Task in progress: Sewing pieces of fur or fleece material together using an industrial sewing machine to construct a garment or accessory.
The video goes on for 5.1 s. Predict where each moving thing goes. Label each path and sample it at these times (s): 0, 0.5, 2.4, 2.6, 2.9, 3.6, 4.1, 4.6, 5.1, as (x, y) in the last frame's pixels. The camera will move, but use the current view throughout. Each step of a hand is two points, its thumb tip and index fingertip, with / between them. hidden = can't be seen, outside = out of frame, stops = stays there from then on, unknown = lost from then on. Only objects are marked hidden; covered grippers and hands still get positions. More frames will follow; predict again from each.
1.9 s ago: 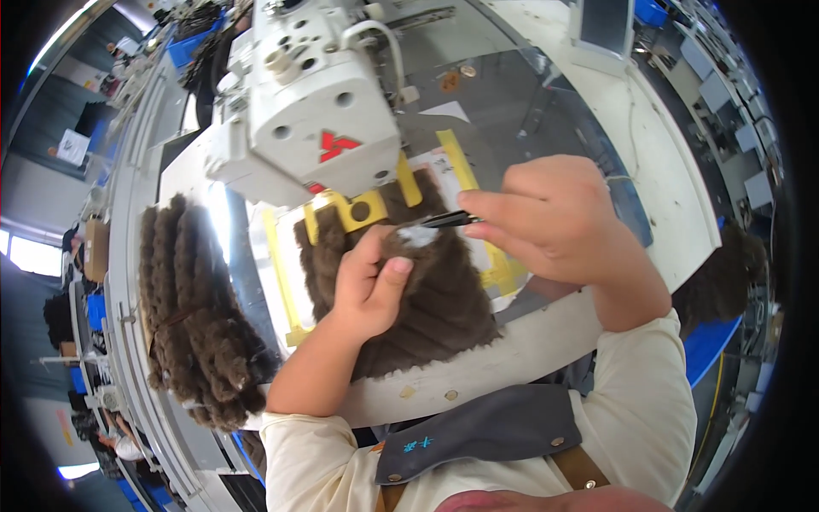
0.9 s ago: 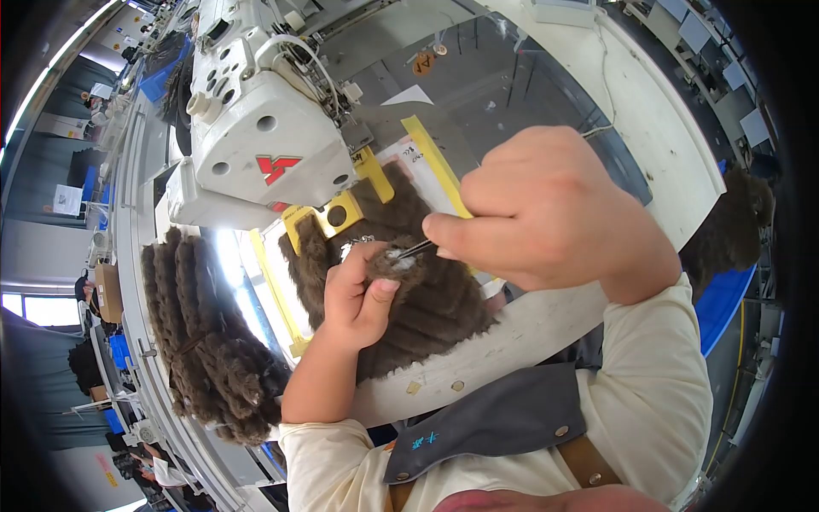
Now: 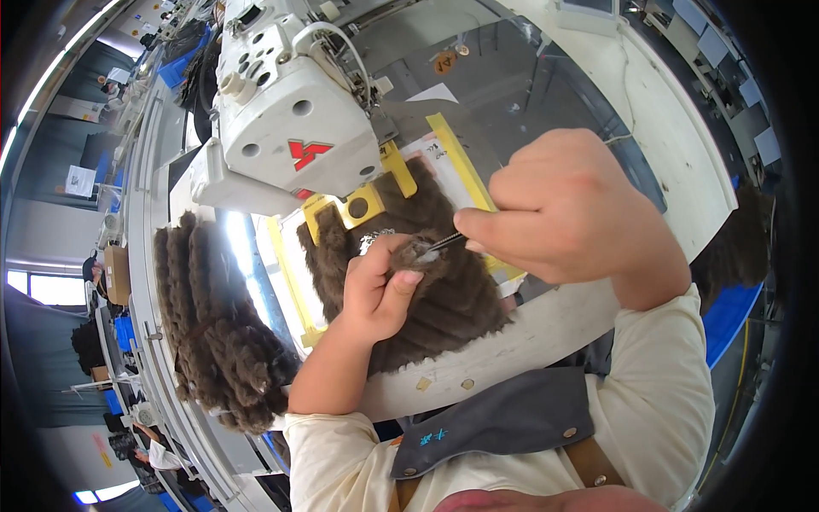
green and black thread snips: (449, 239) (442, 257) hidden hidden hidden hidden hidden (485, 165) (485, 148)
brown fur strip: (420, 262) (435, 256) (439, 254) (441, 254) (441, 253) (443, 252) (441, 248) (439, 245) (432, 238)
left hand: (417, 266)/(415, 242) (437, 269)/(436, 245) (442, 266)/(441, 245) stops
right hand: (512, 238)/(530, 232) (482, 249)/(472, 247) (487, 256)/(469, 246) (486, 255)/(468, 246) (487, 256)/(469, 246) (488, 256)/(470, 244) (486, 253)/(495, 248) (503, 184)/(488, 159) (466, 199)/(448, 157)

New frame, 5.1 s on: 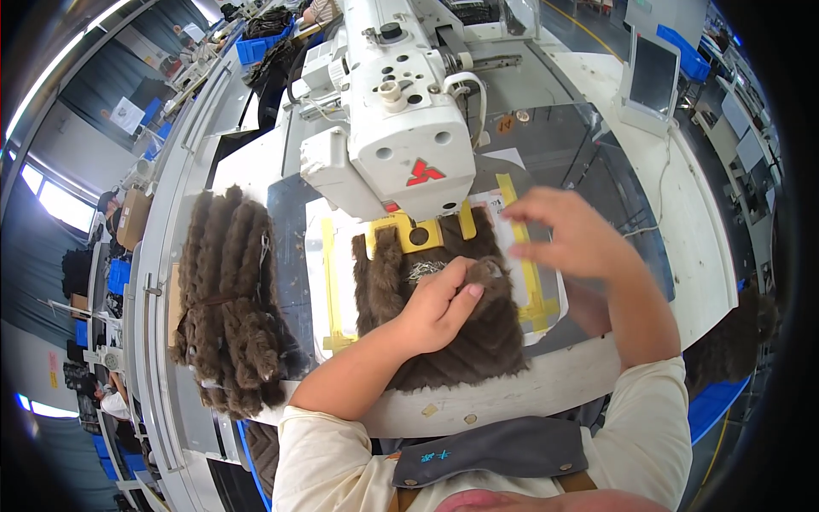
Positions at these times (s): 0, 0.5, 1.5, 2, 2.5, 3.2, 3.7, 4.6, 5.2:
brown fur strip: (484, 276) (488, 273) (443, 320) (451, 316) (450, 311) (448, 310) (452, 312) stops
left hand: (478, 288)/(479, 275) (482, 286)/(486, 277) (426, 281)/(457, 249) (444, 268)/(452, 256) (439, 255)/(445, 249) (437, 254)/(443, 246) (444, 259)/(448, 248) stops
right hand: (520, 251)/(515, 212) (490, 288)/(495, 268) (458, 236)/(463, 230) (456, 225)/(469, 216) (462, 215)/(469, 209) (475, 198)/(476, 197) (485, 252)/(475, 244) (483, 245)/(477, 241) (485, 238)/(468, 233)

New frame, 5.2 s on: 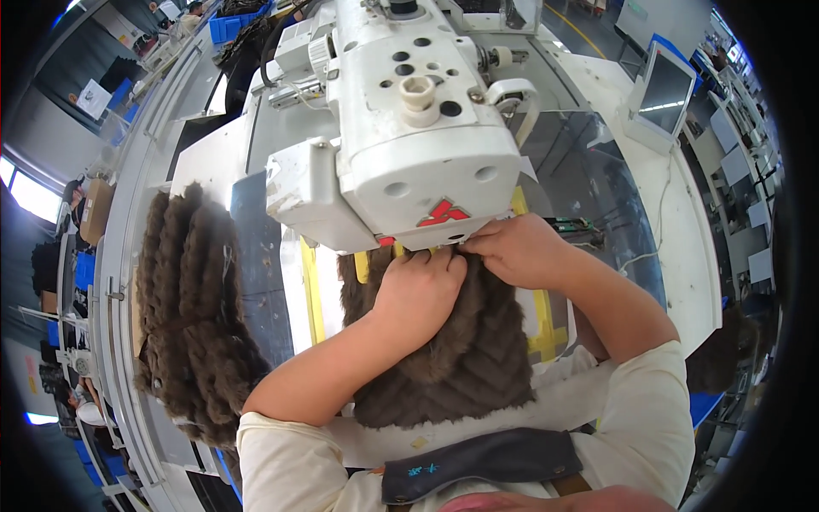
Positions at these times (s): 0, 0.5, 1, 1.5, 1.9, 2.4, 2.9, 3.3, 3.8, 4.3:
brown fur strip: (454, 337) (465, 342) (471, 344) (474, 325) (467, 319) (451, 316) (444, 321) (446, 329) (449, 341) (449, 331)
brown chevron fur panel with straps: (473, 358) (473, 358) (473, 358) (460, 353) (451, 354) (455, 350) (450, 357) (453, 364) (462, 370) (461, 367)
left hand: (442, 282)/(446, 272) (442, 306)/(461, 272) (447, 309)/(459, 272) (443, 297)/(452, 264) (433, 288)/(440, 262) (430, 285)/(435, 270) (425, 286)/(432, 270) (424, 298)/(435, 279) (426, 325)/(447, 286) (431, 303)/(440, 284)
right hand: (487, 257)/(466, 250) (491, 246)/(471, 244) (496, 239)/(474, 238) (491, 223)/(477, 211) (486, 222)/(471, 209) (489, 269)/(461, 256) (480, 275)/(457, 265) (481, 282)/(464, 277) stops

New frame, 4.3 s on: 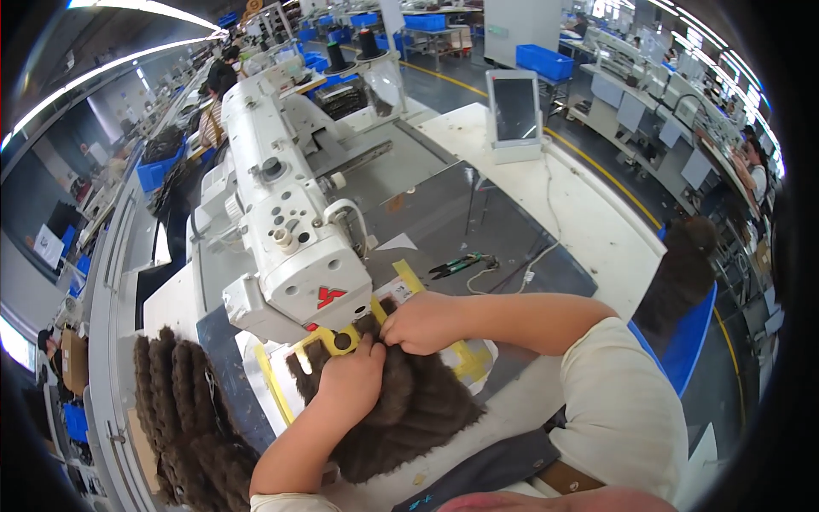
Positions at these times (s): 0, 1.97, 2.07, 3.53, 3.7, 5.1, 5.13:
brown fur strip: (397, 387) (693, 305) (688, 308) hidden hidden hidden hidden
brown chevron fur panel with straps: (416, 408) (705, 299) (702, 303) hidden hidden hidden hidden
left hand: (372, 370)/(373, 354) (424, 392)/(422, 357) (420, 387)/(417, 353) (399, 464)/(382, 454) outside outside outside
right hand: (407, 343)/(397, 343) (724, 258)/(720, 247) (720, 265)/(715, 256) (557, 286)/(551, 273) (529, 303)/(522, 294) (533, 292)/(527, 284) (534, 291)/(528, 283)

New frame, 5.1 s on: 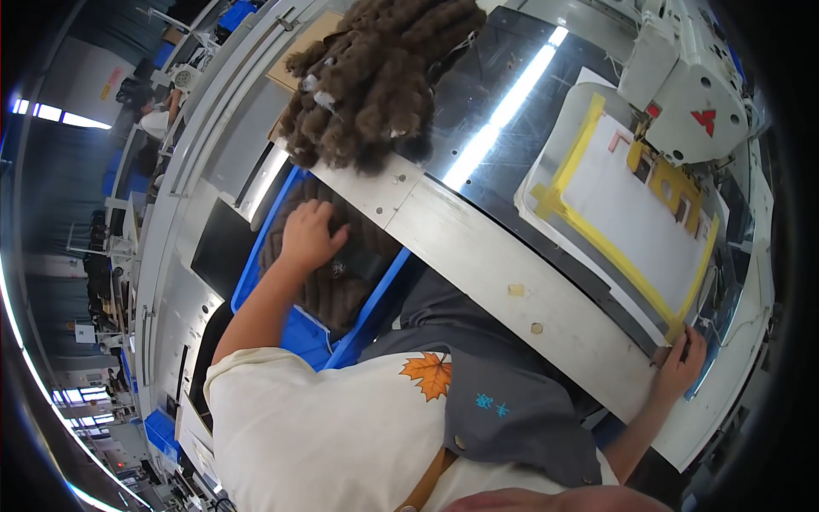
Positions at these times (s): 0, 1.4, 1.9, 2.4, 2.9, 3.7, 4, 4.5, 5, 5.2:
brown chevron fur panel with straps: (339, 266) (339, 266) (329, 244) (374, 286) (724, 387) (658, 346) (641, 331) (633, 320) (609, 308) (605, 296)
left hand: (343, 231)/(328, 216) (355, 273)/(354, 269) (344, 274)/(345, 268) (310, 247)/(320, 230) (480, 209)/(513, 171) (627, 226)/(627, 211) (588, 231)/(589, 207) (633, 183)/(635, 179) (588, 128)/(569, 133) (593, 120)/(576, 119)
right hand: (685, 338)/(689, 329) (673, 342)/(679, 335) (674, 342)/(680, 335) (674, 341)/(680, 335) (687, 304)/(708, 290) (670, 303)/(676, 279) (658, 279)/(660, 261) (660, 245)/(661, 235) (683, 247)/(684, 263) (686, 238)/(688, 249)

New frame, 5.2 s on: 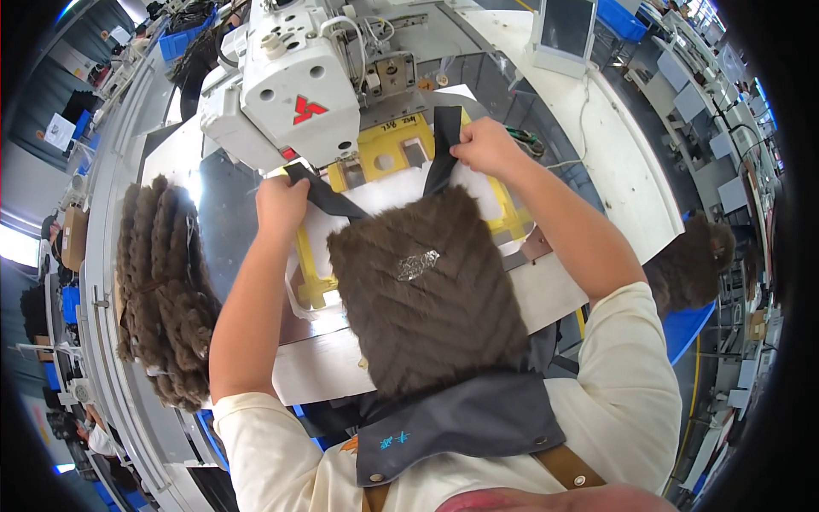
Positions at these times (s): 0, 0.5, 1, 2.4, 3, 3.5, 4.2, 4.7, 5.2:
brown chevron fur panel with straps: (426, 289) (425, 274) (424, 264) (422, 250) (414, 244) (410, 238) (393, 219) (406, 213) (416, 226)
left hand: (304, 181)/(294, 195) (307, 153)/(303, 145) (323, 244)/(319, 229) (343, 227)/(332, 206) (345, 227)/(331, 207) (343, 214)/(331, 196) (337, 220)/(327, 193) (325, 219)/(324, 203) (330, 221)/(324, 203)
right hand: (453, 155)/(466, 156) (446, 134)/(458, 136) (475, 202)/(477, 186) (433, 117)/(447, 115) (465, 181)/(471, 168) (457, 170)/(453, 154) (460, 168)/(456, 147) (452, 170)/(448, 154) (454, 179)/(451, 161)

